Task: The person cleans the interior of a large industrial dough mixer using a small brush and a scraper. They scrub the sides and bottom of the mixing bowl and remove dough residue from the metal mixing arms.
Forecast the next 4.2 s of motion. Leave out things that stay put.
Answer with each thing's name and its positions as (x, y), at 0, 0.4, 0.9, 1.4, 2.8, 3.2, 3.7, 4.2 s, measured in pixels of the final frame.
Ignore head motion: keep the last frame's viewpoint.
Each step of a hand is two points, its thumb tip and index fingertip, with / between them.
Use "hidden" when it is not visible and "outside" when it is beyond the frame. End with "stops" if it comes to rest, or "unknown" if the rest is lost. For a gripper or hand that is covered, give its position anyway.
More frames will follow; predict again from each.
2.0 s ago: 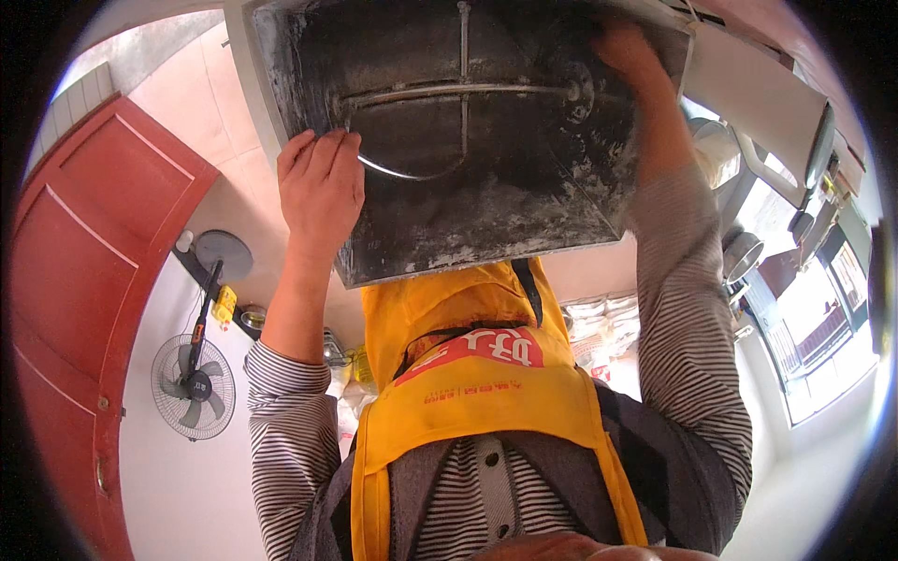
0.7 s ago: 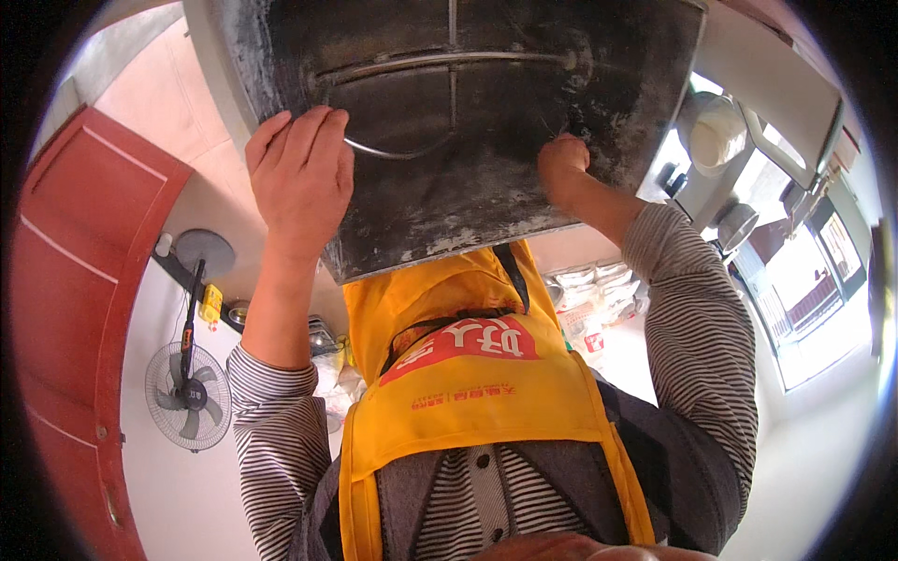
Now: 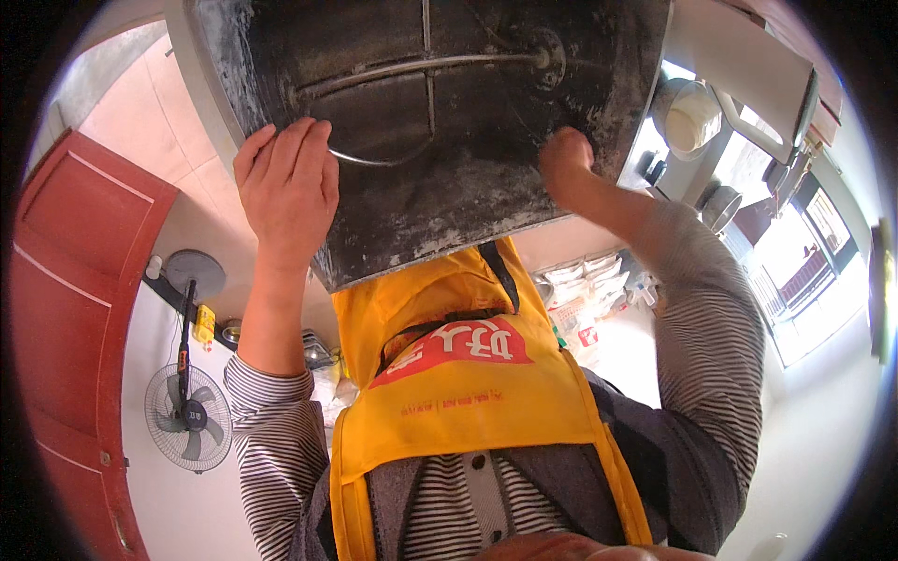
metal scraper with wooden handle: (565, 118) (590, 154) (547, 157) (504, 195) (532, 137) (546, 131) (548, 123) (549, 119)
left hand: (317, 145)/(327, 123) (320, 145)/(327, 125) (321, 145)/(328, 124) (316, 143)/(325, 126) (333, 159)/(325, 144) (326, 117)/(323, 117) (259, 106)/(277, 80) (236, 95)/(251, 92)
right hand: (562, 170)/(566, 157) (600, 200)/(601, 196) (574, 187)/(573, 186) (537, 213)/(536, 210) (557, 190)/(557, 159) (552, 180)/(565, 156) stops

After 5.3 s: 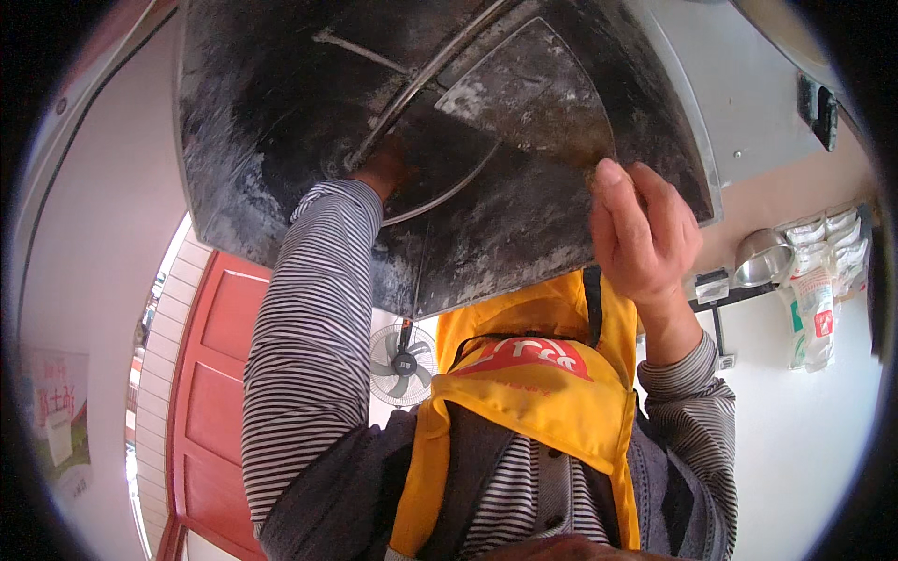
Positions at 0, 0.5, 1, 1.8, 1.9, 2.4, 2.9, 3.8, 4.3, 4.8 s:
metal scraper with wooden handle: (544, 101) (541, 97) (543, 104) (563, 103) (562, 101) (550, 102) (570, 102) (562, 115) (571, 113) (577, 102)
left hand: (404, 184)/(405, 166) (411, 197)/(409, 176) (407, 211)/(403, 195) (377, 188)/(380, 181) (358, 166)/(363, 151) (352, 168)/(355, 152) (349, 141)/(360, 136) (357, 139)/(361, 135) (357, 134)/(359, 130) (376, 128)/(383, 117)
right hand: (604, 191)/(595, 165) (603, 183)/(596, 161) (609, 187)/(598, 164) (615, 183)/(612, 159) (615, 182)/(612, 157) (610, 186)/(610, 164) (617, 185)/(619, 161) (614, 193)/(608, 170) (614, 192)/(611, 169) (615, 184)/(615, 157)

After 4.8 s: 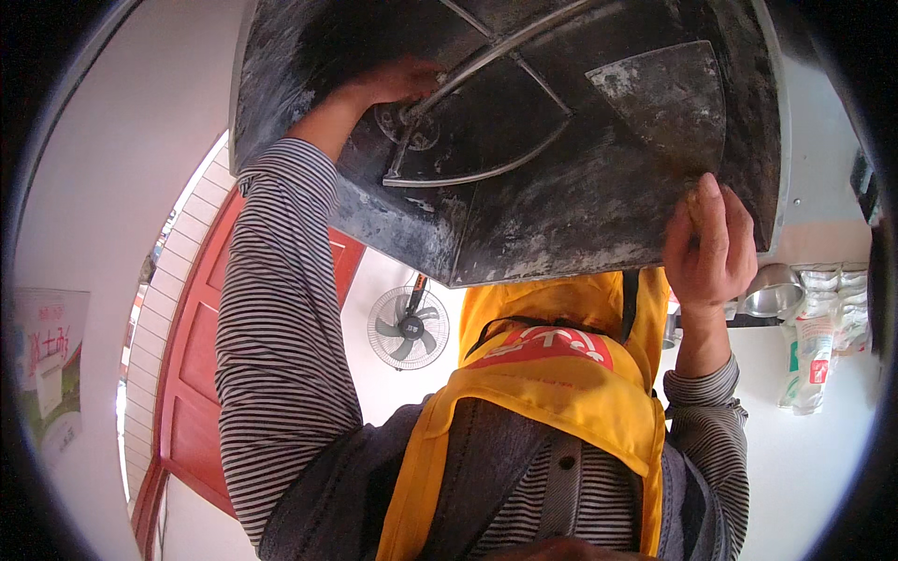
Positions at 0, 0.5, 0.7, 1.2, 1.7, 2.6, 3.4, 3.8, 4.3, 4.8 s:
metal scraper with wooden handle: (671, 112) (683, 112) (686, 109) (675, 107) (639, 95) (458, 91) (477, 82) (472, 75) (487, 52) (468, 61)
left hand: (434, 87)/(441, 78) (447, 82)/(449, 80) (450, 77)/(448, 81) (442, 79)/(444, 69) (427, 70)/(431, 63) (377, 183)/(374, 174) (380, 185)/(374, 179) stops
right hand: (687, 196)/(698, 174) (694, 191)/(705, 168) (695, 191)/(706, 169) (692, 193)/(699, 167) (662, 180)/(659, 140) (507, 95)/(492, 78) (519, 81)/(506, 69) (513, 74)/(497, 59) (506, 61)/(510, 47) (501, 47)/(497, 32)

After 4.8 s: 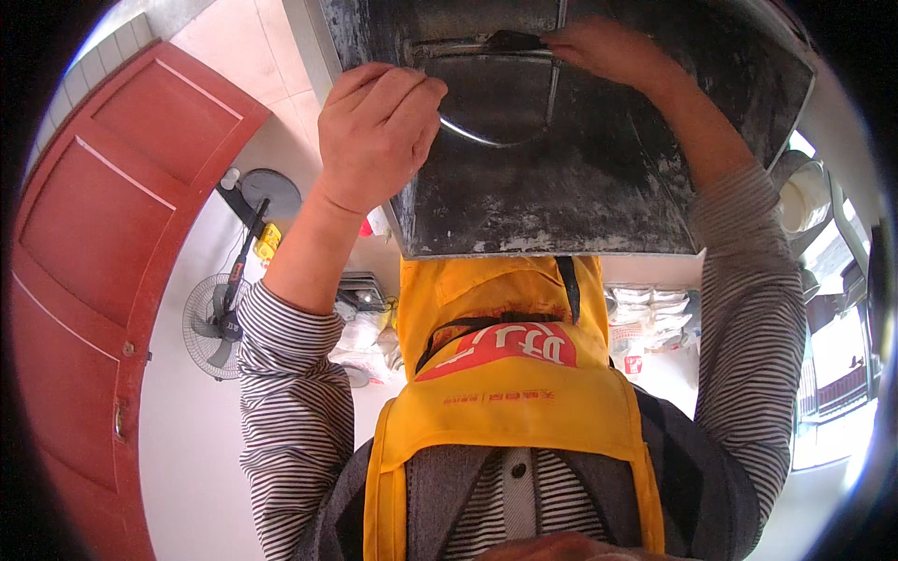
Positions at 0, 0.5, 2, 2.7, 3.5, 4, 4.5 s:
metal scraper with wooden handle: (516, 42) (475, 56) (468, 52) (740, 125) (689, 84) (694, 183) (691, 187)
left hand: (429, 104)/(442, 89) (424, 113)/(435, 96) (402, 114)/(411, 113) (419, 99)/(433, 91) (428, 108)/(439, 92) (651, 88)/(651, 71) (650, 89)/(642, 68)
right hand: (565, 54)/(561, 40) (518, 76)/(512, 58) (511, 95)/(507, 96) (728, 191)/(736, 150) (697, 124)/(682, 92) (675, 222)/(693, 202) (672, 225)/(692, 209)

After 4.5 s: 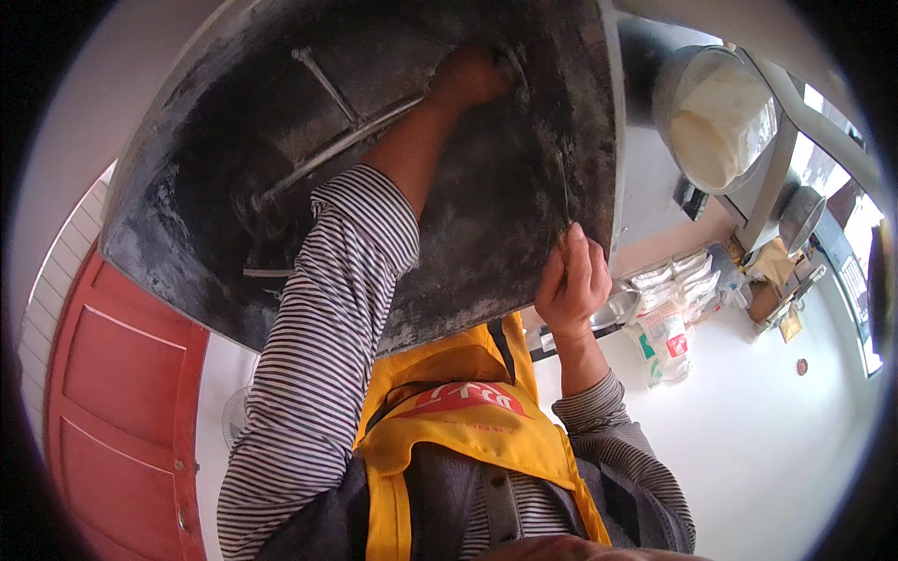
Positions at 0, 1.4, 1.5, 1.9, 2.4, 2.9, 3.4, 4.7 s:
metal scraper with wooden handle: (567, 194) (581, 191) (582, 191) (587, 189) (584, 203) (582, 195) (579, 183) (572, 193)
left hand: (510, 87)/(497, 67) (545, 69)/(521, 43) (558, 68)/(518, 29) (557, 130)/(539, 92) (526, 97)/(511, 66) (537, 98)/(536, 72) (549, 129)/(520, 84) (519, 86)/(520, 82)

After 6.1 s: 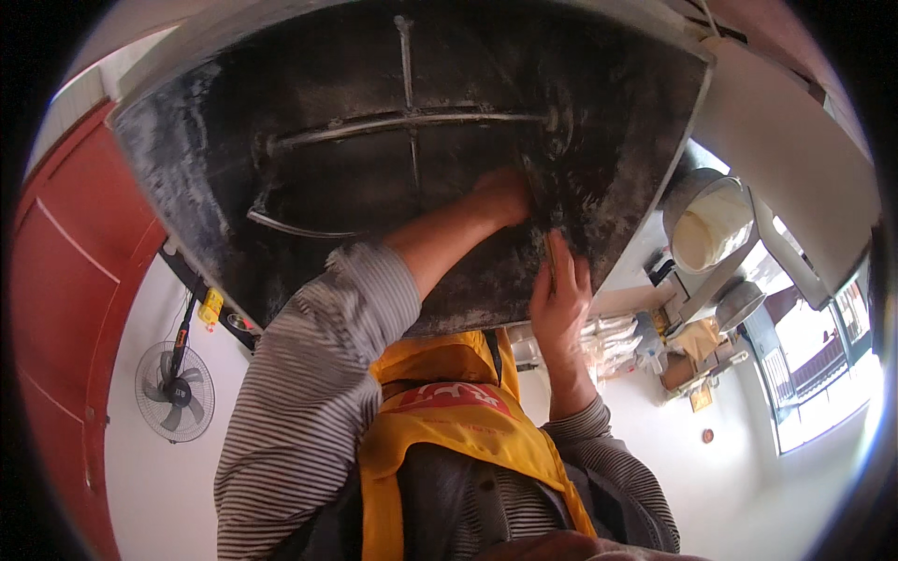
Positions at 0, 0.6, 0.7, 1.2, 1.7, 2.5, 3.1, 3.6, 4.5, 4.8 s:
metal scraper with wooden handle: (540, 203) hidden hidden hidden (479, 70) (284, 225) (251, 244) (262, 248) (379, 231) (470, 229)
left hand: (523, 193)/(526, 187) (231, 252)/(216, 225) (239, 247)/(229, 221) (242, 246)/(239, 226) (243, 242)/(241, 225) (332, 263)/(340, 257) (308, 279)/(311, 267) (320, 285)/(324, 269) (416, 285)/(423, 276) (492, 283)/(509, 276)
right hand: (552, 261)/(558, 229) (530, 64)/(529, 59) (529, 61)/(532, 57) (521, 63)/(525, 62) (511, 70)/(506, 62) (676, 267)/(680, 268) (651, 232)/(655, 242) (645, 231)/(651, 239) (466, 350)/(487, 312) (473, 334)/(500, 289)

